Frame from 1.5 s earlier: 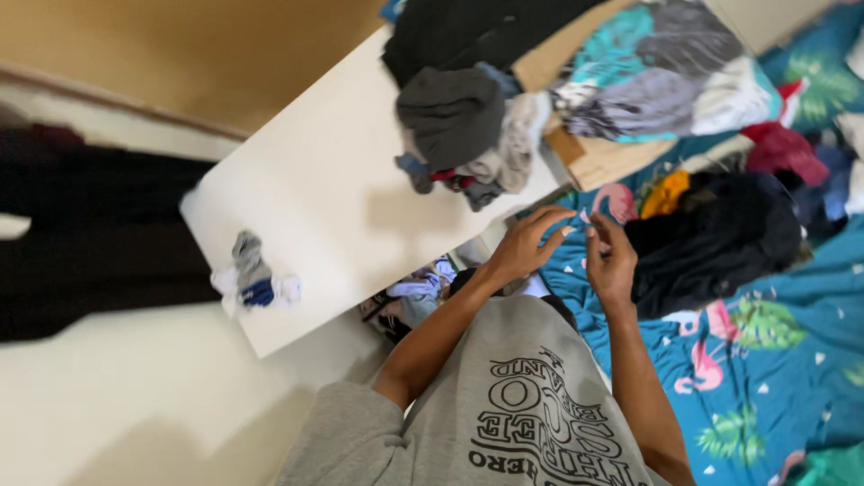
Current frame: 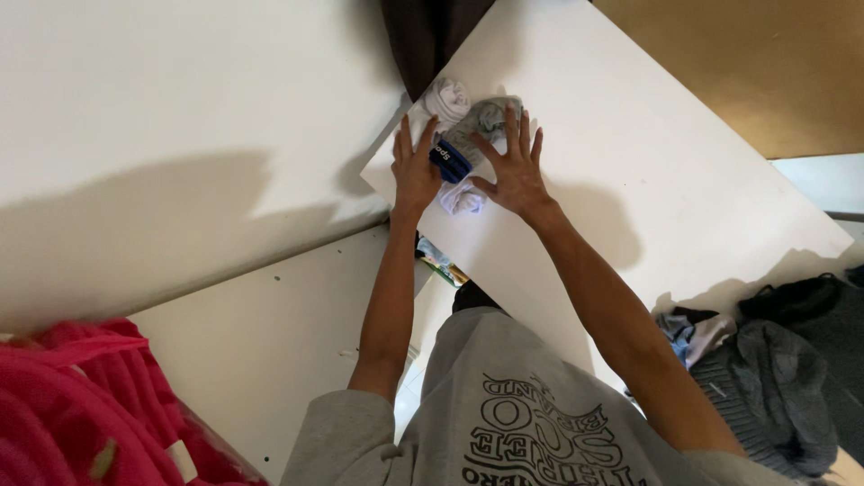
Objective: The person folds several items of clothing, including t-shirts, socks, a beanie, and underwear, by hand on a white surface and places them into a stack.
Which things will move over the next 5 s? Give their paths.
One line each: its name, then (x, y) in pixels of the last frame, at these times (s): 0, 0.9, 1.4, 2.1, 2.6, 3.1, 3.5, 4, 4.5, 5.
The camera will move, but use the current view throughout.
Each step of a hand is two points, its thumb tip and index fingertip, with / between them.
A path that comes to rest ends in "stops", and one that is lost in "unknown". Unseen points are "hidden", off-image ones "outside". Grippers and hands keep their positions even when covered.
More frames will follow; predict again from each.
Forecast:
gray underwear with blue waistband: (473, 135) (543, 170) (632, 203) (737, 267) (802, 301) outside outside outside outside (840, 344)
dark gray knit beanie: (769, 392) (769, 392) (769, 392) (769, 392) (769, 392) (769, 392) (769, 392) (816, 333) outside outside
left hand: (425, 170)/(433, 123) (513, 190)/(506, 153) (628, 219)/(647, 187) (715, 252)/(699, 255) (719, 252)/(741, 229) (845, 247)/(824, 238) (836, 339)/outside (855, 287)/(851, 267) outside (800, 324)/(819, 308)
right hand: (473, 185)/(473, 136) (572, 165)/(567, 167) (659, 209)/(676, 191) (804, 285)/(835, 290) outside outside (813, 354)/(851, 327) (859, 370)/outside outside outside

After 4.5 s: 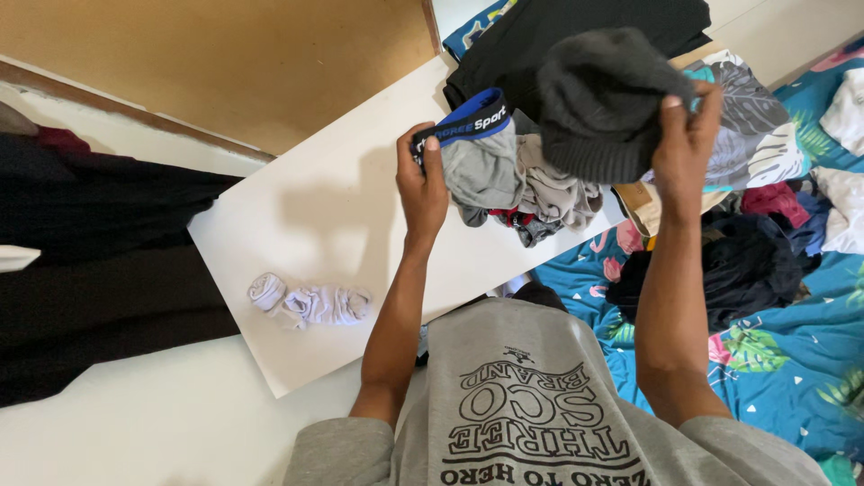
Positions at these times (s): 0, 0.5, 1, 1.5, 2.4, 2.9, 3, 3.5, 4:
gray underwear with blue waistband: (477, 155) (528, 146) (501, 143) (491, 175) stops
dark gray knit beanie: (610, 105) (636, 107) (615, 155) stops
white sock: (328, 305) (328, 305) (328, 305) (328, 305) (351, 278) (368, 246) (374, 235) (379, 196) (402, 179)
left hand: (432, 140)/(431, 129) (517, 158)/(514, 138) (481, 199)/(479, 170) (362, 291)/(325, 287) (361, 291)/(363, 290) (353, 266)/(350, 262) (361, 260)/(350, 266) (367, 231)/(339, 225) (328, 233)/(330, 242)
right hand: (666, 100)/(673, 94) (628, 134)/(675, 101) (504, 181)/(498, 156) (393, 279)/(382, 250) (374, 264)/(365, 261) (415, 201)/(406, 200) (424, 189)/(414, 187) (446, 164)/(437, 155) (487, 112)/(482, 111)

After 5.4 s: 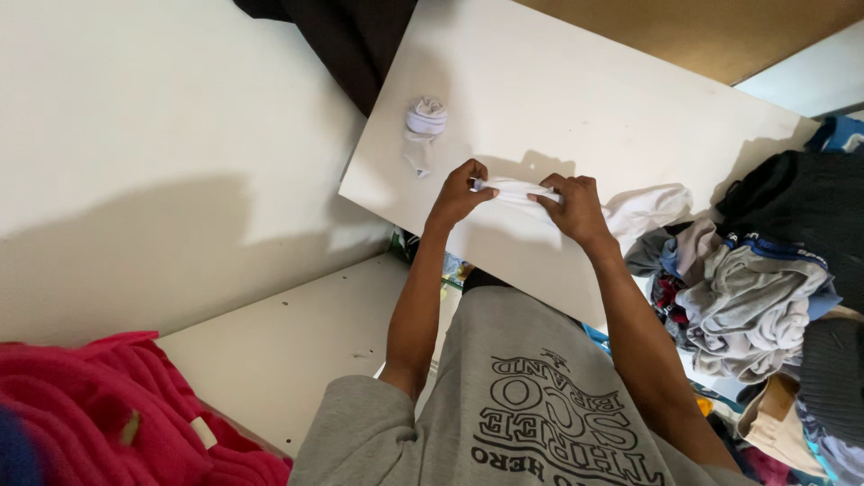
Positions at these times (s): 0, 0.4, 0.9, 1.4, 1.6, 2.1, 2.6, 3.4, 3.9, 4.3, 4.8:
white sock: (540, 200) (546, 201) (629, 195) stops
white sock: (424, 128) (429, 118) (479, 140) (592, 171) (619, 186) (666, 193) (685, 224) (699, 185) (687, 187) (690, 173) (671, 186)
left hand: (499, 194)/(484, 181) (441, 127)/(427, 125) (474, 150)/(458, 143) (563, 169)/(561, 157) (591, 164)/(587, 159) (654, 213)/(660, 176) (636, 199)/(641, 152) (564, 105)/(555, 113) (541, 93)/(530, 107) (554, 102)/(539, 115) (538, 101)/(518, 130)
right hand: (531, 198)/(543, 190) (536, 198)/(546, 179) (550, 175)/(550, 165) (609, 177)/(597, 168) (647, 192)/(613, 166) (647, 191)/(665, 187) (652, 211)/(673, 195) (779, 250)/(801, 255) (774, 269)/(786, 269) (779, 244)/(793, 226) (781, 226)/(779, 211)

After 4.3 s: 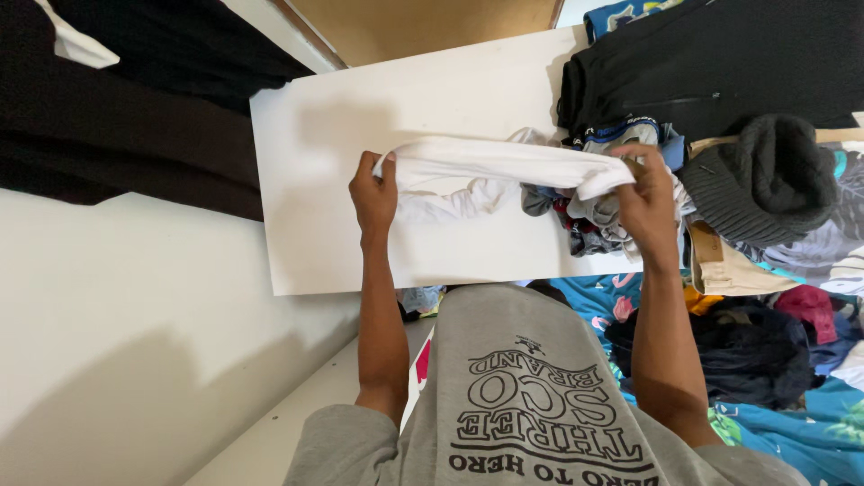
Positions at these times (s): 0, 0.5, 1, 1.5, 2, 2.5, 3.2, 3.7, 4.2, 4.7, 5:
white sock: (466, 201) (466, 201) (466, 201) (476, 197) (506, 192) (640, 262) (683, 248) (688, 252) (669, 236) (662, 239) (650, 259)
white sock: (505, 162) (508, 175) (481, 207) (464, 195) (474, 184) (605, 247) (656, 235) (665, 240) (654, 231) (656, 235) (651, 255)
left hand: (389, 154)/(385, 169) (379, 158)/(379, 187) (416, 226)/(405, 193) (423, 218)/(412, 207) (456, 204)/(465, 184) (616, 294)/(648, 235) (646, 246)/(675, 219) (638, 245)/(662, 216) (633, 242)/(655, 214) (633, 245)/(659, 216) (661, 242)/(693, 207)
right hand: (617, 178)/(614, 159) (614, 161)/(606, 150) (554, 183)/(545, 170) (498, 196)/(492, 153) (516, 197)/(510, 166) (625, 268)/(633, 243) (668, 258)/(688, 245) (670, 262)/(725, 258) (680, 247)/(692, 240) (664, 259)/(696, 244) (732, 233)/(791, 196)

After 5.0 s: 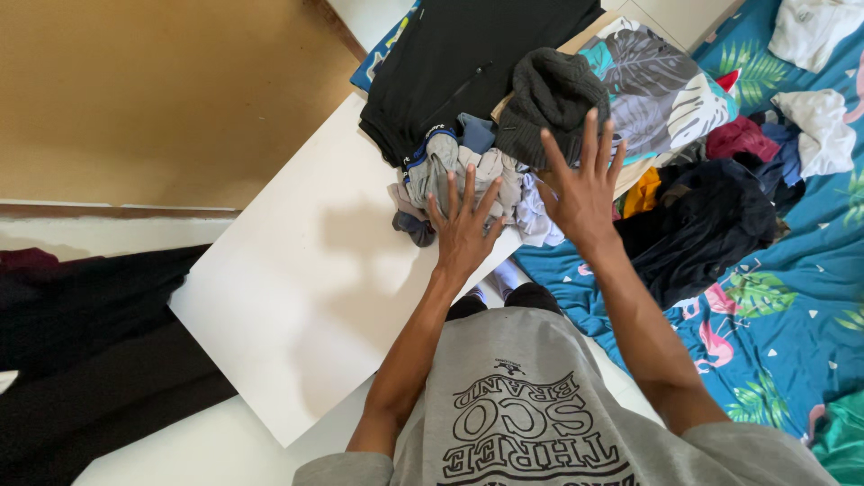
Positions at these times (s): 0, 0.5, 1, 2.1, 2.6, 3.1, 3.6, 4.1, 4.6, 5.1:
dark gray knit beanie: (551, 105) (554, 96) (424, 143) (499, 167) stops
stack of folded shorts: (645, 94) (645, 94) (645, 94) (645, 94) (645, 94) (637, 89) (729, 80) (771, 184) (834, 278) (826, 429)
left hand: (504, 221)/(501, 183) (512, 208)/(491, 161) (437, 194)/(425, 149) (553, 203)/(543, 162) (554, 206)/(543, 164) (543, 208)/(518, 158) (575, 198)/(537, 138) (648, 167)/(660, 104) (757, 278)/(820, 222) (770, 410)/(792, 383)
right hand: (540, 184)/(546, 136) (585, 137)/(578, 102) (455, 211)/(457, 163) (622, 178)/(614, 138) (629, 175)/(616, 142) (644, 141)/(651, 113) (809, 105)/(836, 93) outside outside outside

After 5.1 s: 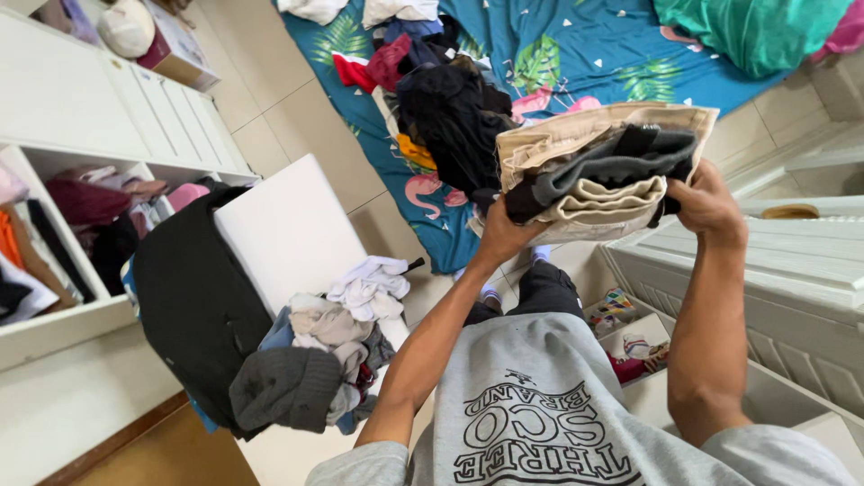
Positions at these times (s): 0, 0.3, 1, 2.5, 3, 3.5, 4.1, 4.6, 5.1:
dark gray knit beanie: (286, 389) (286, 389) (286, 389) (286, 389) (286, 389) (295, 330) (287, 300) (251, 245) (219, 285)
white sock: (371, 286) (371, 286) (371, 286) (371, 286) (371, 286) (390, 211) (329, 187) (307, 124) (284, 154)
white sock: (366, 289) (366, 289) (366, 289) (366, 289) (366, 289) (402, 210) (345, 178) (340, 107) (332, 143)
stack of folded shorts: (601, 175) (675, 163) (656, 67) (630, 147) stops
pile of underwear and socks: (335, 344) (335, 344) (335, 344) (335, 344) (335, 344) (401, 278) (388, 256) (337, 221) (288, 264)
left hand: (553, 222)/(542, 188) (630, 188)/(616, 153) (626, 80)/(604, 48) (524, 218)/(488, 199) (353, 373)/(325, 387) (342, 321)/(334, 320) (363, 269)/(353, 264) (331, 211)/(328, 214) (340, 285)/(319, 287)
right hand: (659, 182)/(651, 157) (728, 162)/(726, 143) (713, 68)/(731, 51) (563, 210)/(545, 149) (423, 285)/(394, 221) (353, 270)/(329, 231) (335, 223)/(323, 208) (286, 151)/(276, 140) (307, 119)/(297, 105)

